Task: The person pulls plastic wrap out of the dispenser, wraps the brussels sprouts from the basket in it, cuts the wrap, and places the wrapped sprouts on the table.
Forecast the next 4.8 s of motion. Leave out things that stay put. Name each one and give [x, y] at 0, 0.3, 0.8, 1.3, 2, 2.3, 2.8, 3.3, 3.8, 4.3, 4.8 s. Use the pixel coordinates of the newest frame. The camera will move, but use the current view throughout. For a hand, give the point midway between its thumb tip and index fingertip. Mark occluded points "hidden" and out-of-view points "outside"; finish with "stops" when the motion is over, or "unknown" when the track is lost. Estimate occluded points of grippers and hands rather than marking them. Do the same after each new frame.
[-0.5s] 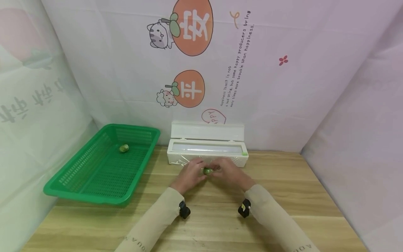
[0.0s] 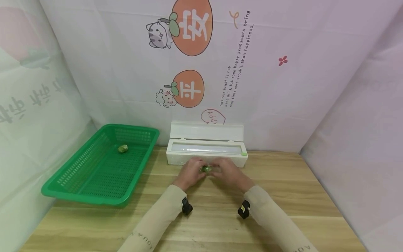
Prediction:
left hand: [211, 171] [210, 170] [208, 170] [214, 164] [234, 156] [243, 156] [250, 154] [252, 154] [253, 154] [251, 153] [245, 156]
right hand: [213, 170] [217, 170] [232, 165] [245, 153] stops

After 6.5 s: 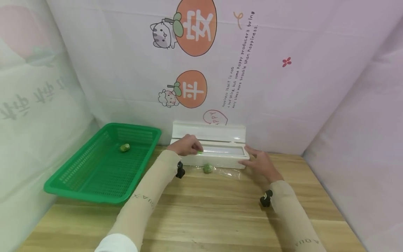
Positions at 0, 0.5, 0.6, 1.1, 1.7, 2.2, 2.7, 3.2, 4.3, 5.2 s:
brussels sprout: [207, 169] [207, 169] [207, 169] [207, 169] [207, 169] [207, 169] [207, 169] [208, 169] [209, 172] [210, 186]
green slide cutter tab: [200, 153] [185, 152] [183, 151] [172, 151] stops
left hand: [204, 153] [189, 152] [186, 152] [176, 151] [176, 151] [184, 147] [201, 160] [210, 172] [212, 172] [213, 187]
right hand: [246, 154] [246, 154] [246, 154] [246, 154] [246, 154] [248, 150] [230, 164] [217, 169] [211, 172] [215, 188]

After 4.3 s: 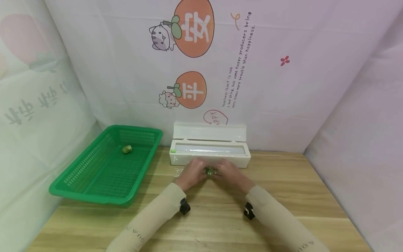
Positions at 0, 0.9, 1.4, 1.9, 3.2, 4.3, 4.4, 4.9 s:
brussels sprout: [210, 172] [212, 185] [212, 192] [212, 190] [211, 184] [210, 179] stops
sheet of clear plastic wrap: [210, 170] [212, 177] [211, 187] [211, 186] [211, 182] [211, 178] [212, 178] [210, 176]
left hand: [214, 172] [215, 186] [215, 193] [214, 191] [214, 185] [215, 181] [215, 179] [213, 175]
right hand: [212, 172] [217, 187] [216, 195] [216, 191] [216, 187] [216, 178] stops

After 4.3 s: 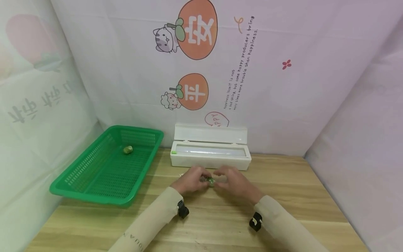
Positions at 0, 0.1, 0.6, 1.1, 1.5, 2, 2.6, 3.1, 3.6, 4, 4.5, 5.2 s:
brussels sprout: [211, 181] [212, 181] [210, 179] [211, 175] [210, 176] [209, 180] [209, 178] [206, 176] [202, 175] [202, 175] [202, 173] [204, 170]
sheet of clear plastic wrap: [212, 180] [212, 180] [210, 177] [211, 175] [210, 175] [209, 180] [213, 179] [214, 176] [213, 175] [213, 175] [215, 173] [214, 171]
left hand: [215, 182] [215, 181] [214, 177] [214, 177] [216, 178] [214, 182] [214, 180] [212, 178] [207, 177] [207, 178] [206, 175] [208, 173]
right hand: [217, 180] [217, 182] [214, 182] [216, 177] [216, 178] [214, 183] [225, 175] [239, 171] [239, 172] [238, 173] [239, 173] [236, 174]

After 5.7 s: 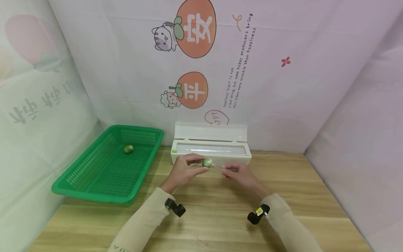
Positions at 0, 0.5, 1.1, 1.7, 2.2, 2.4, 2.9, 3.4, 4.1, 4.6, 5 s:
brussels sprout: [207, 162] [210, 156] [212, 158] [207, 160] [207, 165] [208, 166] [212, 167] [221, 165] [224, 167] [224, 166] [220, 166]
left hand: [212, 165] [214, 158] [216, 160] [212, 162] [212, 166] [214, 167] [217, 169] [199, 164] [195, 170] [193, 167] [197, 166]
right hand: [227, 170] [212, 169] [206, 169] [215, 169] [217, 162] [216, 165] [217, 167] [227, 165] [231, 167] [230, 166] [227, 166]

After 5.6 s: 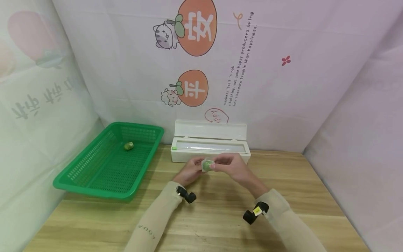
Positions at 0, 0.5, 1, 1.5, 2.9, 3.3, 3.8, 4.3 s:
brussels sprout: [208, 165] [215, 163] [215, 163] [211, 165] [199, 163] [193, 164] [194, 165] [198, 166]
left hand: [214, 163] [206, 157] [210, 162] [216, 166] [204, 164] [197, 166] [197, 166] [203, 167]
right hand: [215, 165] [222, 162] [222, 163] [217, 164] [215, 166] [219, 163] [217, 163] [212, 166]

